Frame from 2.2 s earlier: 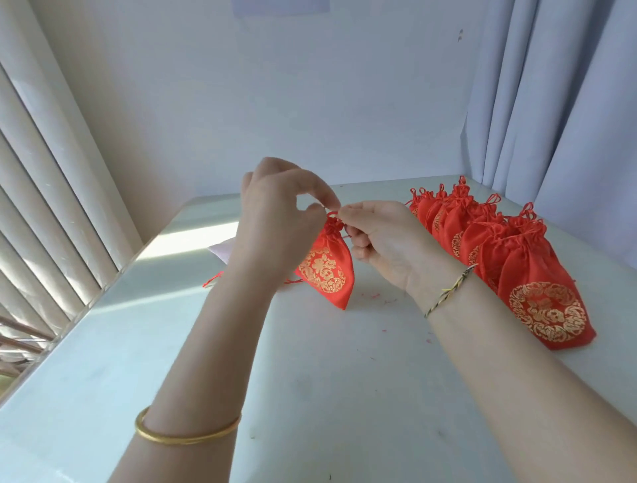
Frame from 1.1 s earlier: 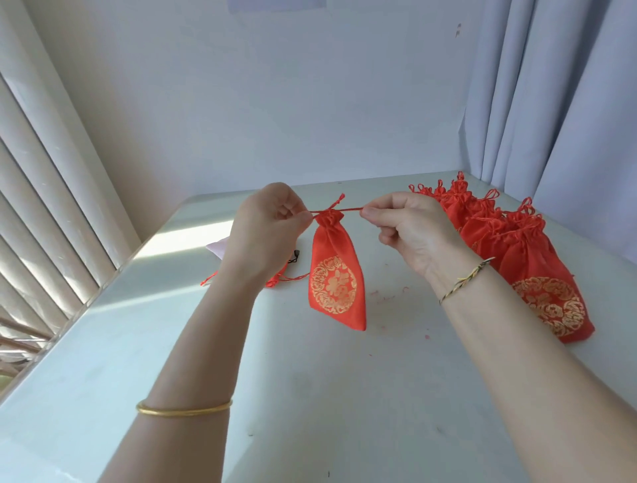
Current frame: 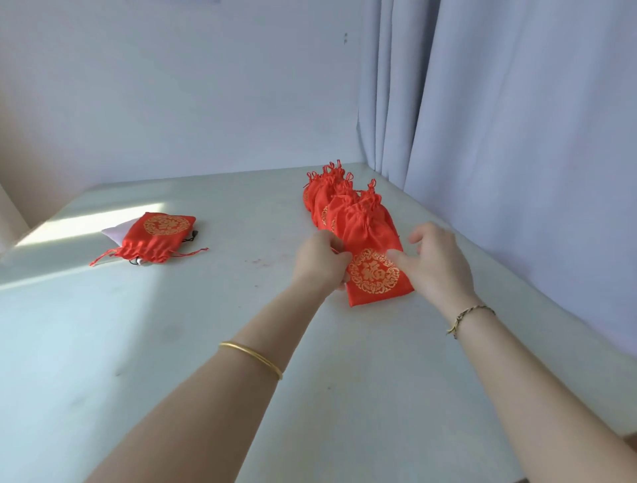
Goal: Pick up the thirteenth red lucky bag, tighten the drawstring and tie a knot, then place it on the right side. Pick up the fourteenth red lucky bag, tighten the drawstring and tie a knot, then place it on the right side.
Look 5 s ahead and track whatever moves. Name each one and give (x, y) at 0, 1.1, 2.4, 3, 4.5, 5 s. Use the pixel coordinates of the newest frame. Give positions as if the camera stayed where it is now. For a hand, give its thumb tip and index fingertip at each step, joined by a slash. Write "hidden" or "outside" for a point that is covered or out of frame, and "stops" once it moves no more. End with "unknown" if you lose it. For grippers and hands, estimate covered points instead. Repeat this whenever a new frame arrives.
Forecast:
red drawstring bag with gold emblem: (373, 257) (352, 226) (298, 224) stops
red drawstring bag with gold emblem: (159, 235) (159, 235) (244, 248) (239, 249) (214, 238) (225, 246)
left hand: (343, 255)/(343, 250) (287, 257)/(285, 239) (189, 176)/(194, 189) (189, 211)/(194, 211) (180, 145)/(193, 163) (211, 171)/(220, 180)
right hand: (386, 250)/(408, 240) (343, 247)/(351, 238) (218, 200)/(216, 200) (256, 195)/(257, 202) (263, 150)/(254, 145) (235, 137)/(222, 129)

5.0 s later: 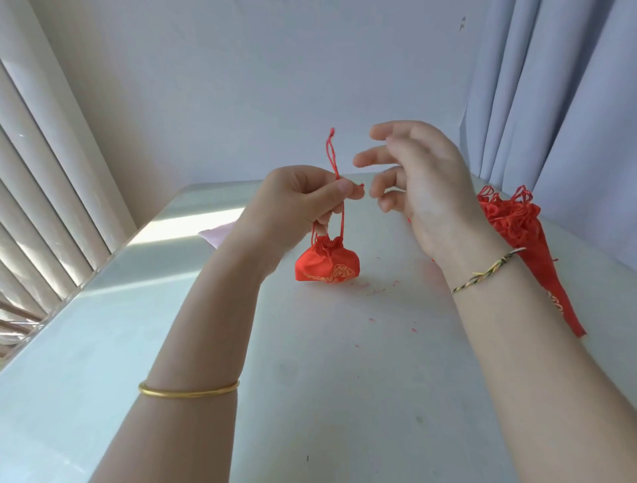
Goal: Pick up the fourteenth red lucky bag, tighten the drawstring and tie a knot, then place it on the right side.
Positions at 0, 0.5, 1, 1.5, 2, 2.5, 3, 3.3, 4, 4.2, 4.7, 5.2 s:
red drawstring bag with gold emblem: (327, 263) (339, 262) (332, 257) (326, 272) (341, 265) (346, 246) (363, 263) (361, 263) (331, 257) (328, 254) (344, 247) (344, 254)
left hand: (348, 183)/(360, 195) (328, 177)/(343, 183) (338, 203)/(357, 180) (328, 190)/(347, 161) (305, 187)/(313, 193) (282, 179)/(290, 196) (346, 214)/(346, 216) (335, 201)/(340, 210) (318, 198)/(324, 207) (312, 193)/(314, 193) (324, 199)/(353, 195) (334, 195)/(346, 189)
right hand: (381, 142)/(367, 133) (353, 183)/(348, 184) (351, 189)/(334, 186) (333, 202)/(330, 213) (373, 181)/(375, 201) (380, 223)/(382, 234) (351, 167)/(352, 185) (350, 189)/(337, 198) (326, 210)/(325, 204) (326, 208)/(324, 210) (345, 207)/(355, 216) (343, 199)/(354, 206)

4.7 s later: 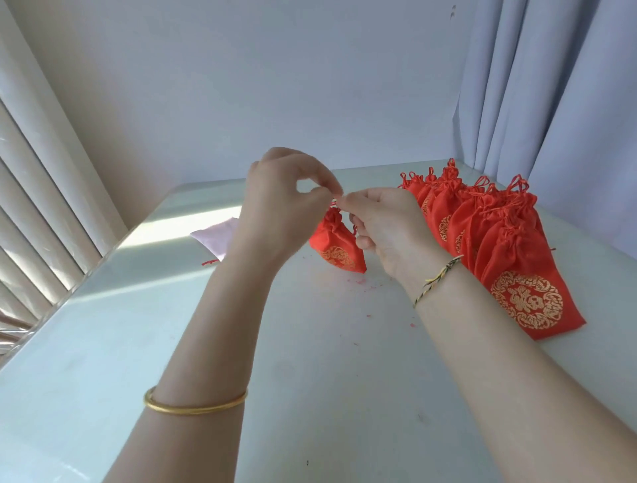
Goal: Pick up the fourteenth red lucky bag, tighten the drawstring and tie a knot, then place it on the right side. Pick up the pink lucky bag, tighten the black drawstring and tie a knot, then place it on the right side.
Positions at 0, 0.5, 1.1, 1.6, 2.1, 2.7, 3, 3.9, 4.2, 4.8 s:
red drawstring bag with gold emblem: (337, 244) (338, 251) (338, 247) (342, 239) (548, 288) (532, 286) (539, 292) (564, 303) stops
pink bag with black drawstring: (217, 238) (217, 238) (217, 238) (217, 238) (217, 238) (217, 238) (217, 238) (237, 236) (246, 196) (330, 243)
left hand: (315, 195)/(345, 189) (326, 190)/(338, 184) (311, 200)/(310, 205) (306, 184)/(300, 191) (526, 294)/(494, 288) (502, 319)/(487, 309) (489, 325)/(496, 316) (226, 263)/(223, 255) (197, 187)/(202, 186) (295, 210)/(290, 219)
right hand: (338, 202)/(349, 212) (335, 194)/(348, 201) (352, 200)/(351, 191) (337, 187)/(345, 178) (550, 269)/(546, 275) (526, 323)/(558, 267) (531, 322)/(579, 257) (329, 268)/(327, 250) (317, 244)/(319, 218) (346, 187)/(341, 189)

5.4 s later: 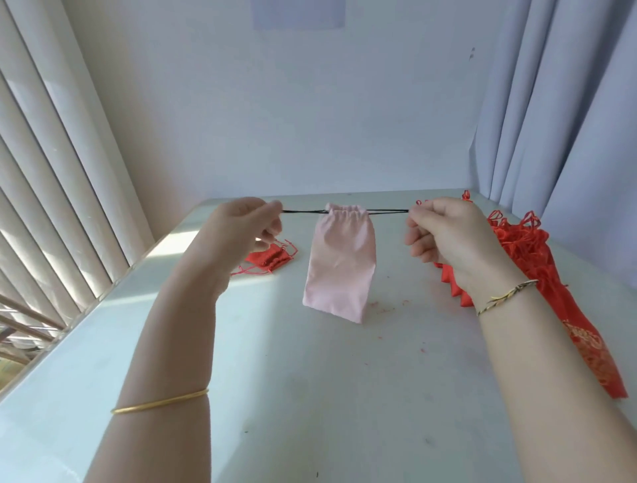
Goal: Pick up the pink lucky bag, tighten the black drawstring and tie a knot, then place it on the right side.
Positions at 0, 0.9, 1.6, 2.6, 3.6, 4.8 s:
pink bag with black drawstring: (341, 262) (354, 275) (334, 270) (326, 267) (340, 270) (374, 280)
left hand: (274, 203)/(277, 228) (357, 205)/(353, 221) (332, 200)/(342, 194) (332, 199)/(342, 186) (343, 192)/(356, 196) (336, 202)/(337, 208)
right hand: (414, 209)/(412, 222) (383, 180)/(351, 185) (357, 209)/(365, 220) (381, 195)/(379, 206) (406, 186)/(407, 201) (337, 222)/(346, 206)

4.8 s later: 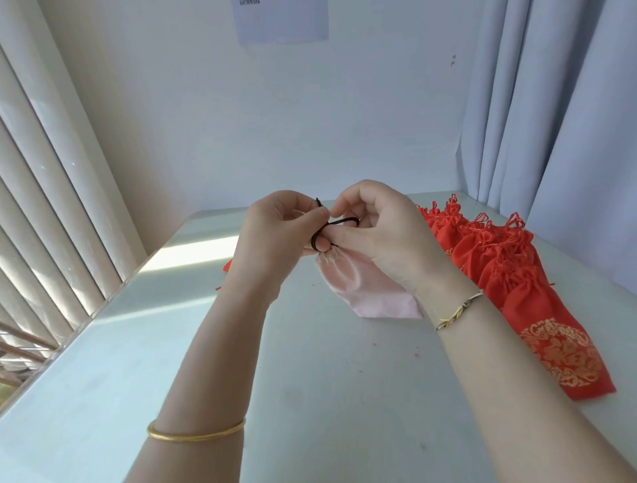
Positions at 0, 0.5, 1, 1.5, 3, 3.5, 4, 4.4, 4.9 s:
pink bag with black drawstring: (366, 287) (354, 283) (340, 284) (321, 283) (466, 310) (555, 344) (501, 298) (492, 280) (511, 299)
left hand: (324, 212)/(325, 218) (315, 214)/(316, 213) (316, 217)/(330, 201) (332, 212)/(341, 206) (425, 220)/(415, 236) (514, 343)/(526, 347) (496, 324)/(492, 314) (484, 312)/(478, 291) (485, 326)/(476, 307)
right hand: (325, 233)/(333, 217) (321, 225)/(317, 226) (333, 224)/(330, 232) (336, 213)/(332, 215) (442, 254)/(439, 247) (576, 298)/(579, 282) (503, 354)/(542, 279) (483, 329)/(526, 265) (510, 347)/(565, 282)

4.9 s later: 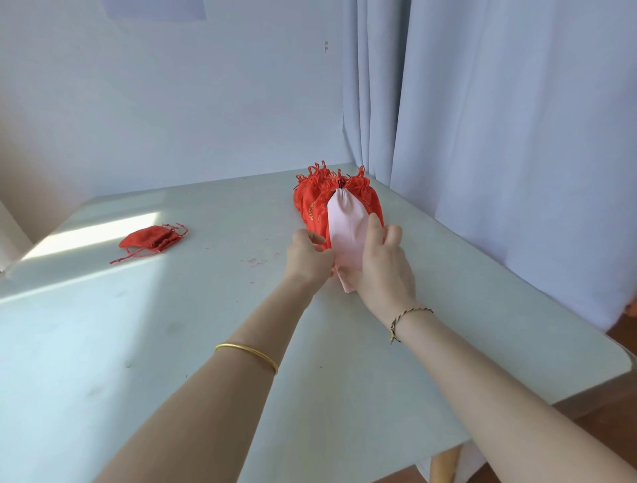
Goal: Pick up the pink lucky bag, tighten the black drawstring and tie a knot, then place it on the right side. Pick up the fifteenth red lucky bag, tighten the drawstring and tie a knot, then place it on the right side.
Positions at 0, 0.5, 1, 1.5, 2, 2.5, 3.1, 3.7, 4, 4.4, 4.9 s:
pink bag with black drawstring: (348, 234) (360, 242) stops
small plain red drawstring bag: (149, 237) (149, 237) (150, 234) (174, 222) (210, 247) (210, 249) (211, 244) (210, 250) (208, 248) (191, 239) (207, 246)
left hand: (327, 254)/(321, 241) (198, 250)/(198, 238) (148, 242)/(145, 246) (143, 192)/(150, 198) (183, 233)/(186, 241) (173, 228)/(173, 238) (180, 201)/(189, 199) (195, 212)/(201, 221) (184, 205)/(191, 209) (180, 207)/(184, 205) (187, 220)/(188, 204)
right hand: (343, 266)/(373, 214) (237, 245)/(246, 216) (209, 228)/(223, 211) (194, 202)/(192, 175) (219, 225)/(216, 225) (224, 222)/(228, 229) (224, 207)/(224, 207) (213, 205)/(208, 188) (193, 216)/(188, 205) (190, 213)/(182, 203) (194, 222)/(189, 219)

